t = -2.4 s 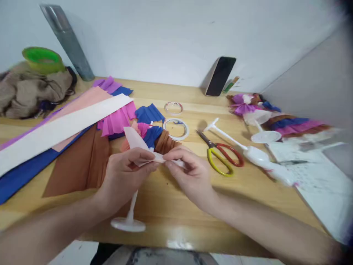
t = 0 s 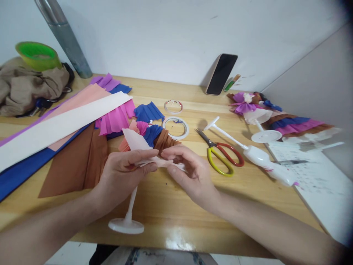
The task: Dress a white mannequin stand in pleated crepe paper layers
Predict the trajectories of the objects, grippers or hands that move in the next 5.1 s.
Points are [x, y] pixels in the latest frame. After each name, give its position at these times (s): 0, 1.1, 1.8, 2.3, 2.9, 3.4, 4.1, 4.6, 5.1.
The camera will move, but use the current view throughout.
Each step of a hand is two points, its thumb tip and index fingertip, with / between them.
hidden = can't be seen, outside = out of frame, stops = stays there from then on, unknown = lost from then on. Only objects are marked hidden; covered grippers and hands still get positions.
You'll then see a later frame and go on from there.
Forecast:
small cream-white crepe paper piece: [150, 155] [149, 150] [147, 149] [148, 152] [151, 152] [154, 153] [153, 151] [158, 131] [162, 114]
left hand: [155, 164]/[159, 156] [156, 166]/[162, 160] [153, 163]/[162, 165] [155, 166]/[158, 167] [151, 163]/[156, 162] [155, 153]/[161, 154] [163, 167]/[163, 156] [165, 146]/[166, 151] [176, 132]/[172, 131]
right hand: [166, 165]/[163, 157] [166, 164]/[165, 163] [165, 162]/[164, 163] [165, 164]/[164, 168] [167, 161]/[166, 165] [169, 159]/[169, 162] [167, 161]/[165, 161] [173, 145]/[175, 151] [174, 134]/[177, 128]

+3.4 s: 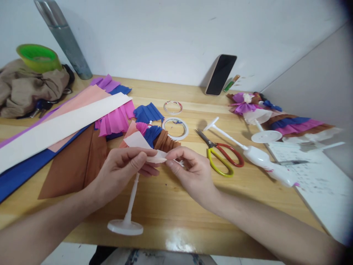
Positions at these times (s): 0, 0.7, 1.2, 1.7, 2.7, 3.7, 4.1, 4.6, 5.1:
small cream-white crepe paper piece: [153, 154] [152, 152] [157, 132] [161, 115] [163, 124] [160, 118] [160, 119] [161, 122] [163, 122]
left hand: [153, 154]/[160, 155] [162, 168]/[162, 157] [164, 147]/[165, 152] [174, 133]/[171, 132] [167, 119]/[164, 124] [164, 132]/[161, 131] [165, 131]/[160, 135] [165, 136]/[161, 127] [146, 113]/[163, 117]
right hand: [168, 159]/[168, 163] [166, 161]/[164, 162] [171, 146]/[174, 152] [173, 135]/[176, 129] [171, 131]/[175, 132] [174, 133]/[177, 135] [173, 132]/[178, 136] [176, 133]/[174, 131] [179, 131]/[176, 124]

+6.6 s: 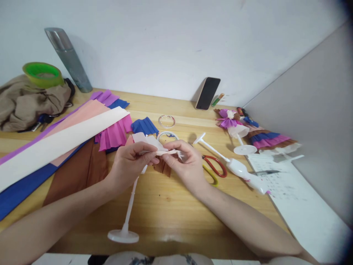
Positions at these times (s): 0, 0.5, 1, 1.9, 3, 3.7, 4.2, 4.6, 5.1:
left hand: [157, 152]/[157, 153] [157, 155]/[158, 155] [158, 158]/[160, 158] [159, 155]/[153, 156] [159, 155]/[154, 157] [158, 152]/[154, 154] [156, 152]/[154, 150] [154, 150]/[155, 144] [154, 149]/[155, 146]
right hand: [162, 155]/[165, 150] [163, 154]/[163, 157] [161, 158]/[169, 160] [164, 160]/[172, 162] [162, 156]/[169, 159] [162, 155]/[169, 158] [163, 154]/[172, 155] [166, 156]/[162, 149] [167, 152]/[163, 148]

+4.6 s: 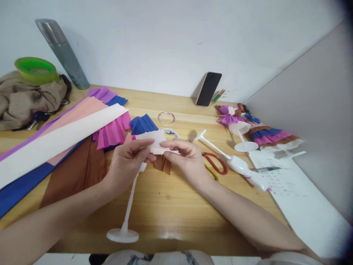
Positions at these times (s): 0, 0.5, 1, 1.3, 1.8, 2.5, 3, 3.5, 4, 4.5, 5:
left hand: [153, 148]/[154, 142] [153, 147]/[154, 144] [154, 148]/[153, 146] [153, 147]/[154, 147] [155, 150]/[153, 148] [156, 151]/[153, 150] [155, 150]/[152, 143] [148, 145]/[150, 140] [154, 152]/[154, 146] [153, 152]/[154, 145] [152, 149]/[153, 142]
right hand: [165, 154]/[162, 147] [167, 150]/[162, 146] [166, 150]/[162, 148] [163, 150]/[161, 149] [164, 151]/[166, 150] [166, 155]/[174, 156] [165, 155]/[174, 155] [169, 149]/[172, 152] [168, 150]/[163, 149] stops

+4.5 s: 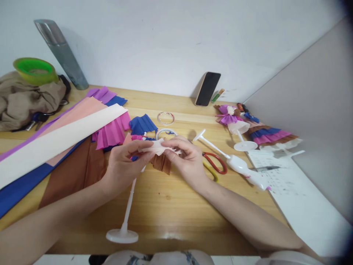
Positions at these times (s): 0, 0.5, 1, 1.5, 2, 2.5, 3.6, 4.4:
small cream-white crepe paper piece: [158, 148] [157, 148] [158, 148] [157, 149] [157, 157] [158, 157] [157, 152] [156, 152]
left hand: [153, 152]/[153, 145] [152, 149]/[152, 142] [151, 148]/[156, 149] [160, 161]/[159, 142] [156, 154]/[159, 156] [157, 158]/[161, 153] [148, 156]/[140, 163] [149, 150]/[155, 149]
right hand: [166, 150]/[161, 148] [167, 148]/[161, 148] [167, 148]/[164, 150] [167, 149]/[165, 153] [163, 156]/[159, 160] [163, 156]/[161, 159] [163, 151]/[164, 156] [162, 151]/[163, 155]

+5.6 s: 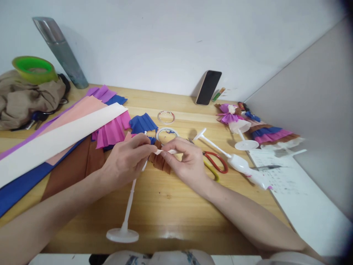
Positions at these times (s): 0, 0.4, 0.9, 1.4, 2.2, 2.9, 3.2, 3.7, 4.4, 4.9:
small cream-white crepe paper piece: [158, 152] [157, 154] [160, 150] [158, 151] [161, 150] [160, 153] [160, 153] [160, 153] [166, 144] [160, 163]
left hand: [148, 150]/[156, 152] [157, 155]/[157, 155] [146, 152]/[153, 154] [148, 151]/[155, 152] [153, 152]/[155, 157] [159, 156]/[154, 163] [159, 157]/[153, 159] [159, 156]/[153, 158] [151, 141]/[146, 144] [162, 158]/[159, 159]
right hand: [164, 150]/[163, 156] [163, 152]/[162, 159] [162, 154]/[160, 145] [163, 155]/[160, 159] [164, 152]/[164, 153] [163, 153]/[169, 157] [162, 154]/[169, 153] [165, 152]/[165, 149] [166, 146]/[169, 151] [161, 156]/[155, 164]

